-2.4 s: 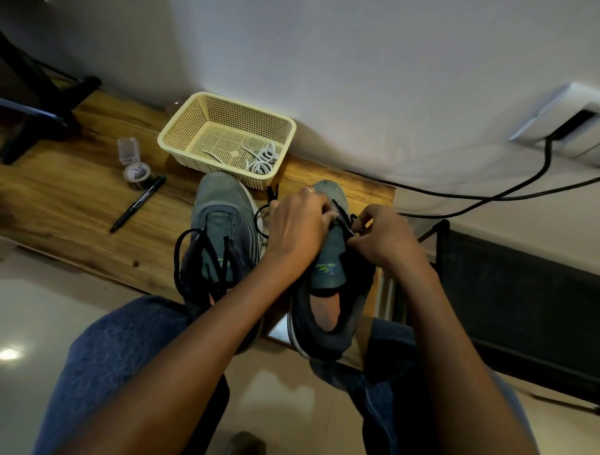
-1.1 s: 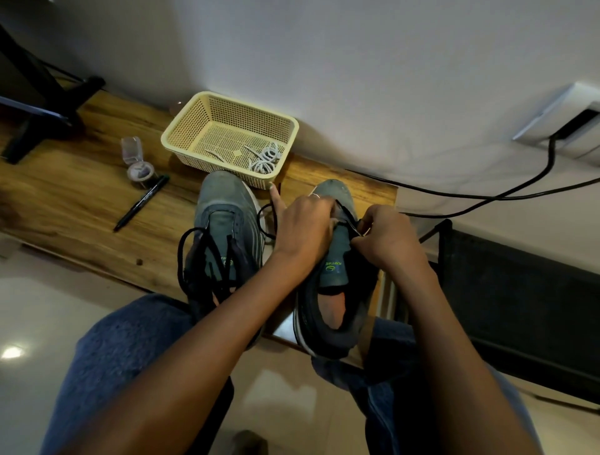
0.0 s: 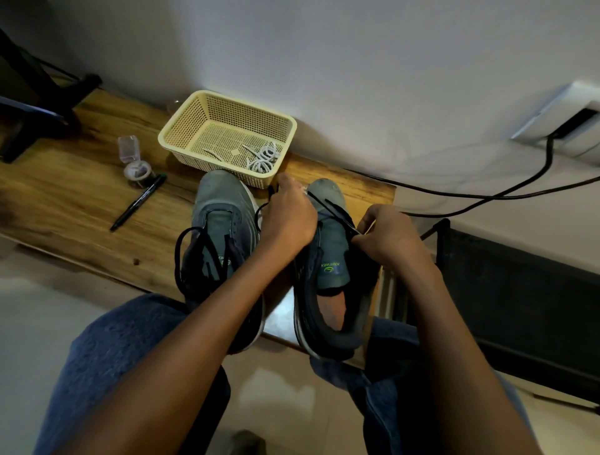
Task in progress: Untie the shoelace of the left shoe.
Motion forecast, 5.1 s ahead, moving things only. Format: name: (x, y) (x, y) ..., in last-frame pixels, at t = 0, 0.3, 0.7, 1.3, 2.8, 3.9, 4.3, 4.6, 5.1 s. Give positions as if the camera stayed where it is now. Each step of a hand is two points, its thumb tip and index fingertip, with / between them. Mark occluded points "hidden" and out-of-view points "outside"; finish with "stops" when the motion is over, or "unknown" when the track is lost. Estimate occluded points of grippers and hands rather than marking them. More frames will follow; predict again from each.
black shoelace: (332, 210) (341, 217) (338, 213) (340, 212) (333, 207) (273, 219) (337, 215) (345, 225) (336, 208)
left hand: (299, 188)/(298, 184) (337, 212)/(331, 202) (319, 192)/(316, 195) (331, 196)/(323, 200) (303, 184)/(306, 182) (353, 224)/(352, 215) (316, 194)/(312, 188) (346, 216)/(341, 208) (343, 215)/(329, 193)
right hand: (355, 236)/(359, 229) (349, 237)/(355, 233) (351, 236)/(358, 230) (347, 223)/(359, 232) (360, 229)/(362, 233) (349, 233)/(359, 228) (358, 232)/(364, 231) stops

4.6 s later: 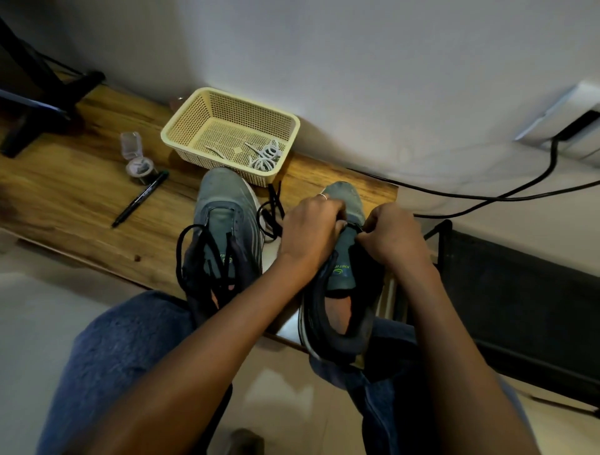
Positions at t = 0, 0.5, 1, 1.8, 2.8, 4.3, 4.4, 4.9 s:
grey sneaker with green tongue logo: (341, 272) (342, 273) (346, 273) (331, 271) (328, 266) (332, 269) (332, 268) (326, 269)
black shoelace: (347, 224) (337, 207) (333, 221) (318, 212) (376, 195) (327, 216) stops
left hand: (348, 215)/(343, 208) (345, 214)/(331, 192) (337, 253)/(318, 210) (325, 253)/(305, 204) (330, 241)/(301, 207) (323, 237)/(325, 224) (323, 238)/(325, 227) (314, 227)/(318, 226)
right hand: (358, 232)/(364, 227) (359, 232)/(368, 225) (338, 225)/(334, 215) (335, 209)/(335, 213) (399, 180)/(444, 109) (347, 214)/(349, 220) (346, 215)/(348, 220) (344, 220)/(347, 208)

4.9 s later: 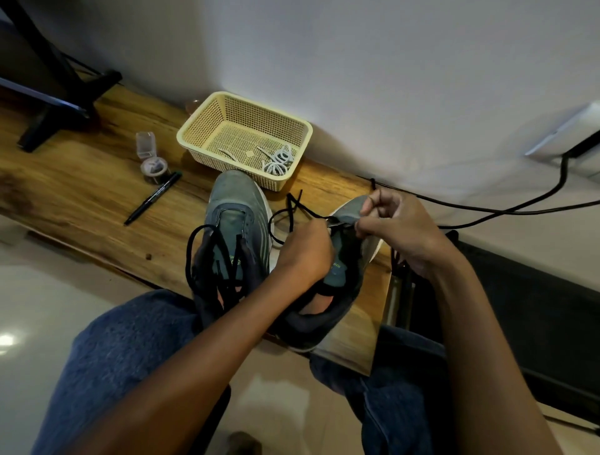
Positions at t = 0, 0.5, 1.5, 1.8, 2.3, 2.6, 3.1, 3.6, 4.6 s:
left hand: (325, 233)/(328, 232) (331, 235)/(330, 235) (325, 236)/(326, 233) (327, 234)/(325, 230) (321, 237)/(322, 234) (322, 239)/(324, 236) (325, 238)/(323, 234) (324, 246)/(330, 231) (318, 254)/(323, 214)
right hand: (356, 228)/(360, 215) (352, 231)/(350, 238) (336, 247)/(335, 253) (333, 231)/(350, 244) (334, 242)/(341, 248) (340, 239)/(342, 238) (336, 255)/(335, 258) (351, 231)/(349, 230) (339, 259)/(342, 262)

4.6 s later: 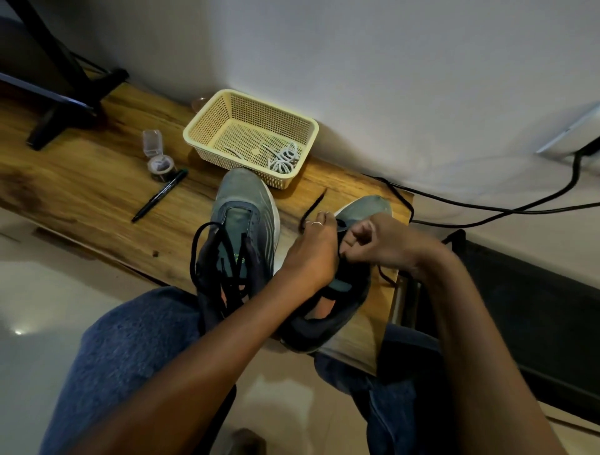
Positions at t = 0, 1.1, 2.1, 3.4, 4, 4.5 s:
grey sneaker with green tongue logo: (340, 276) (341, 275) (336, 275) (341, 274) (339, 274) (328, 273)
black shoelace: (341, 231) (343, 223) (341, 227) (348, 227) (347, 237) (354, 216)
left hand: (325, 252)/(331, 212) (333, 248)/(340, 219) (327, 236)/(339, 227) (337, 240)/(345, 238) (333, 234)/(342, 227) (343, 218)/(354, 180)
right hand: (347, 257)/(350, 261) (344, 232)/(354, 236) (349, 253)/(346, 255) (347, 234)/(360, 235) (350, 249)/(354, 248) (349, 221)/(354, 224)

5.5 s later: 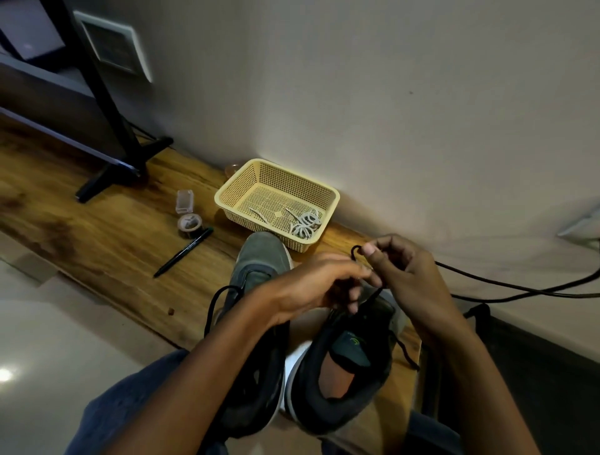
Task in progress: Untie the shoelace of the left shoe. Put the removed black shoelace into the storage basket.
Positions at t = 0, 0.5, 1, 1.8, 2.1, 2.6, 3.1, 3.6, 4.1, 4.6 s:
black shoelace: (357, 253) (321, 250) (348, 260) (344, 264) (340, 258) (334, 243) (337, 254) (339, 265) (326, 233) (339, 266)
left hand: (367, 267)/(378, 285) (327, 216)/(354, 211) (353, 237)/(360, 280) (340, 233)/(337, 268) (355, 229)/(352, 269) (333, 221)/(354, 242) (347, 219)/(354, 250) (339, 235)/(341, 270) (321, 202)/(362, 211) (341, 241)/(351, 279)
right hand: (364, 243)/(357, 251) (329, 269)/(322, 288) (362, 237)/(352, 249) (334, 257)/(337, 266) (363, 237)/(354, 253) (322, 264)/(316, 269) (359, 245)/(347, 264) (339, 249)/(343, 262) (334, 265)/(331, 287) (357, 240)/(357, 253)

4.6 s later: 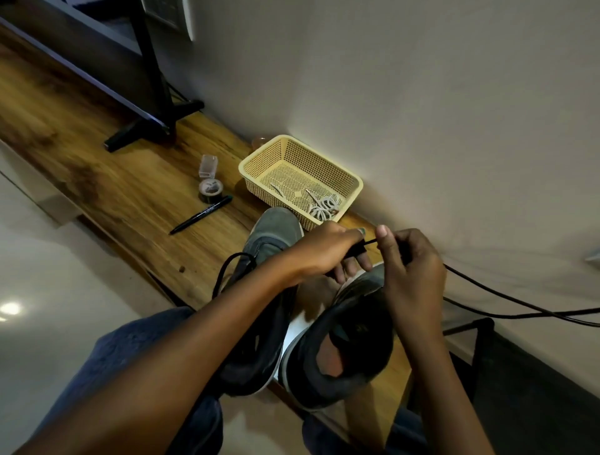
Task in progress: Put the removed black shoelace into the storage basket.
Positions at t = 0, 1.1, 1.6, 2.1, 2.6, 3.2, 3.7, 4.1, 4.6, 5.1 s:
black shoelace: (355, 250) (374, 250) (368, 251) (367, 260) (362, 259) (361, 263) (353, 260) (355, 259) (356, 254) (352, 252)
left hand: (362, 226)/(366, 265) (369, 213)/(362, 258) (366, 217)/(359, 261) (366, 210)/(361, 250) (363, 211)/(357, 249) (366, 215)/(358, 254) (356, 211)/(348, 253) (358, 211)/(345, 253) (353, 210)/(349, 250) (346, 208)/(344, 248)
right hand: (379, 226)/(376, 240) (360, 240)/(364, 241) (364, 237)/(360, 240) (368, 230)/(366, 235) (370, 229)/(366, 233) (367, 250)/(354, 247) (351, 248)/(352, 246) (355, 247)/(354, 245) (376, 259)/(359, 220) (374, 236)/(378, 228)

